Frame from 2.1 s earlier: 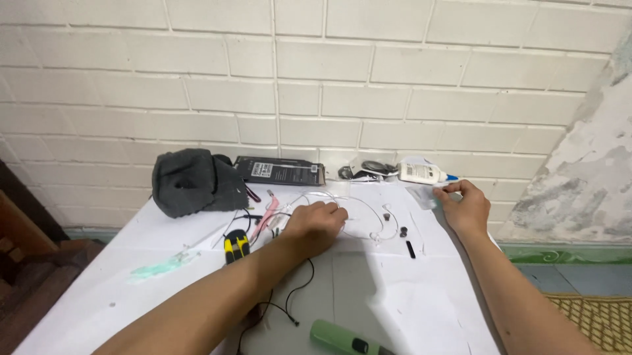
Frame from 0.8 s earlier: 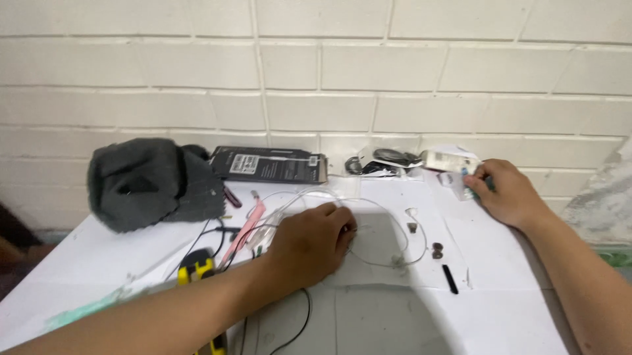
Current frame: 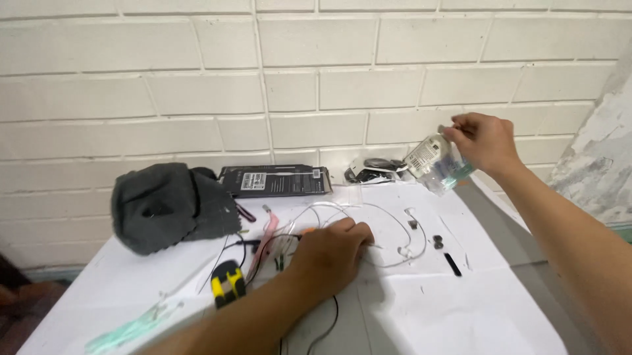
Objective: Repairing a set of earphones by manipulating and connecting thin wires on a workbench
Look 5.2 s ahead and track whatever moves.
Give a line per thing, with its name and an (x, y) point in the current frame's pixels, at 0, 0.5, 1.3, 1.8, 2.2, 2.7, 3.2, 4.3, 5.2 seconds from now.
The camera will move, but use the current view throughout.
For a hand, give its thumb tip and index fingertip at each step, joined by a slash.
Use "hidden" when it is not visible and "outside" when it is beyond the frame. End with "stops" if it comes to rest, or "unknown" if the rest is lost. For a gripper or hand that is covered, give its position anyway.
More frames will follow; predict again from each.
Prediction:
white glue bottle with blue tip: (427, 155) (428, 147) (422, 136) (421, 141) (425, 138) (424, 142) stops
clear packet of cotton swabs: (449, 173) (449, 168) (449, 158) stops
white wired earphones: (378, 235) (375, 233) (377, 229) (379, 232) (380, 230) (379, 231) (361, 236) (358, 235) (355, 238)
small grey blade: (441, 129) hidden hidden hidden hidden hidden (357, 189) (353, 205) (350, 207)
left hand: (358, 247)/(365, 245) (367, 242)/(366, 241) (357, 252)/(366, 246) (352, 258)/(366, 246) (352, 262)/(365, 247) (352, 263)/(365, 246) (349, 217)/(357, 210) (345, 220)/(348, 216) (342, 221)/(345, 218)
right hand: (445, 130)/(452, 125) (413, 157)/(416, 156) (404, 160)/(411, 162) (405, 162)/(409, 160) (404, 162)/(410, 157) (410, 160)/(415, 153) (366, 198)/(368, 185) (359, 211)/(356, 202) (357, 213)/(353, 202)

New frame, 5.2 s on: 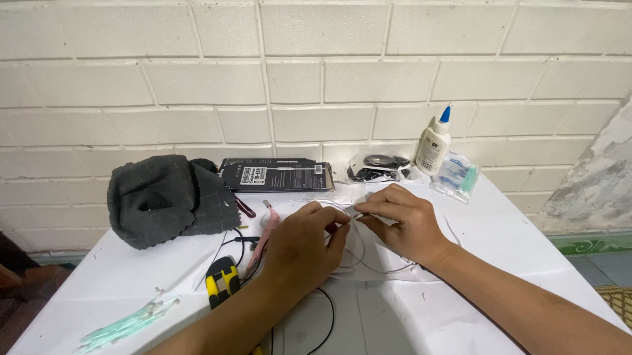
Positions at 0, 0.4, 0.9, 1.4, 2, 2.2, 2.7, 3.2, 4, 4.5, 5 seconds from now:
left hand: (343, 226)/(347, 223) (345, 225)/(345, 230) (342, 220)/(339, 229) (339, 221)/(341, 224) (339, 224)/(340, 223) (339, 225)/(340, 227) stops
right hand: (360, 217)/(356, 206) (355, 220)/(354, 211) (355, 219)/(352, 210) (352, 226)/(351, 208) (355, 222)/(350, 212) (355, 221)/(349, 212) (354, 222)/(351, 216) (355, 222)/(350, 213) (348, 220)/(348, 207) (367, 207)/(370, 219) (363, 206)/(367, 217)

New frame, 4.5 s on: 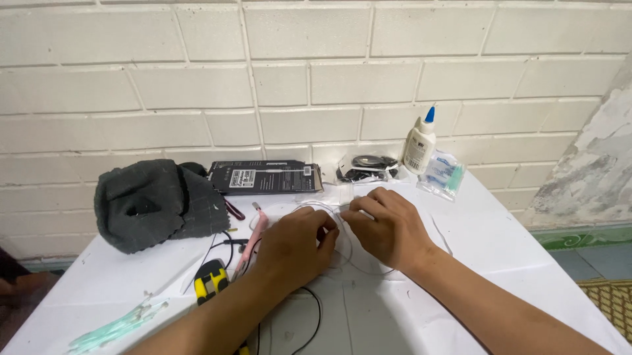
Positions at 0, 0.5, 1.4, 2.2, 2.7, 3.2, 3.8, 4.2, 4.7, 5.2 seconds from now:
small grey blade: hidden hidden (347, 205) (356, 209) (361, 211) (350, 209) stops
left hand: (334, 230)/(331, 232) (333, 231)/(329, 232) (335, 218)/(335, 216) (340, 228)/(350, 216) (336, 224)/(347, 216) (333, 226)/(343, 217) (336, 226)/(344, 218) (336, 224)/(344, 218) (337, 222)/(342, 218) (339, 228)/(345, 224)
right hand: (353, 208)/(356, 220) (349, 207)/(354, 217) (354, 206)/(352, 197) (371, 219)/(370, 208) (374, 213)/(360, 205) (368, 214)/(357, 204) (365, 214)/(356, 202) (362, 213)/(355, 205) stops

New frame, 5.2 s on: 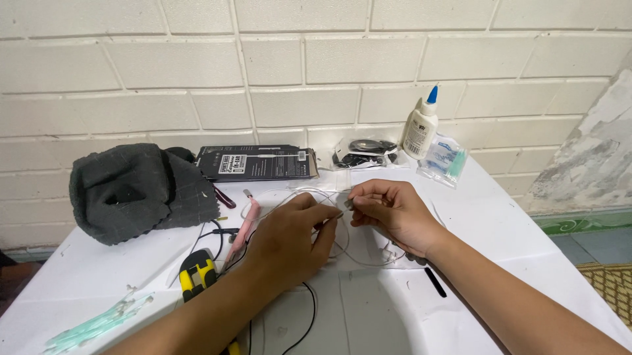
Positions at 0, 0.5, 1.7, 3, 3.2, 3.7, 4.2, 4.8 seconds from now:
right hand: (354, 201)/(347, 197) (353, 205)/(344, 199) (349, 204)/(344, 205) (351, 199)/(346, 206) (352, 198)/(347, 206) (351, 198)/(348, 209) (350, 198)/(348, 211) (350, 202)/(343, 207)

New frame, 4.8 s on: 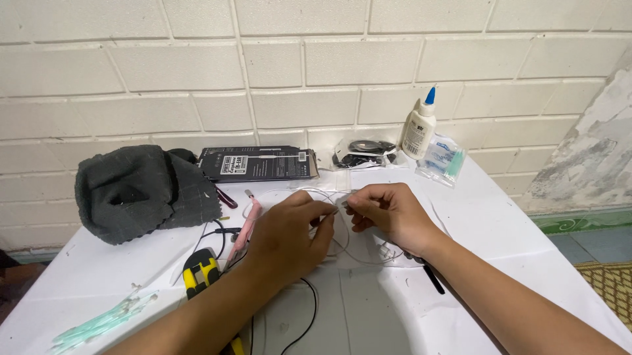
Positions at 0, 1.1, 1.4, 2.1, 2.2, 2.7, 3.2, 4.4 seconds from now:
small grey blade: (343, 203) (344, 202) (344, 201) (345, 198) (344, 198) (344, 198) (343, 197) (352, 191)
left hand: (327, 215)/(333, 211) (328, 212)/(330, 210) (330, 207)/(329, 214) (328, 206)/(327, 206) (329, 204)/(328, 207) (331, 200)/(328, 211) (327, 206)/(325, 209) (328, 212)/(328, 193)
right hand: (350, 201)/(343, 206) (351, 204)/(343, 205) (351, 202)/(342, 201) (353, 197)/(346, 197) (353, 197)/(345, 199) (352, 196)/(344, 198) (354, 194)/(346, 196) (363, 187)/(356, 190)

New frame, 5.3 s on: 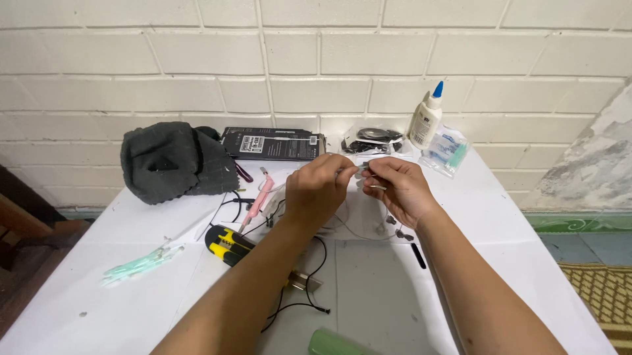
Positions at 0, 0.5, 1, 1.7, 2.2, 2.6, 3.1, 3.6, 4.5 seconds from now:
small grey blade: (363, 169) (362, 168) (365, 168) (363, 169) (365, 167) (367, 166) (465, 139) hidden hidden
left hand: (354, 165)/(347, 171) (352, 165)/(344, 169) (357, 170)/(353, 172) (353, 169)/(350, 172) (357, 172)/(351, 175) (355, 171)/(352, 173) (323, 159)/(328, 152) (375, 223)/(371, 224) (352, 202)/(363, 193)
right hand: (372, 163)/(367, 167) (371, 158)/(366, 167) (370, 157)/(368, 172) (371, 159)/(369, 172) (371, 159)/(368, 174) (374, 157)/(371, 171) (470, 139)/(468, 134) (398, 207)/(398, 203) (399, 211)/(381, 194)

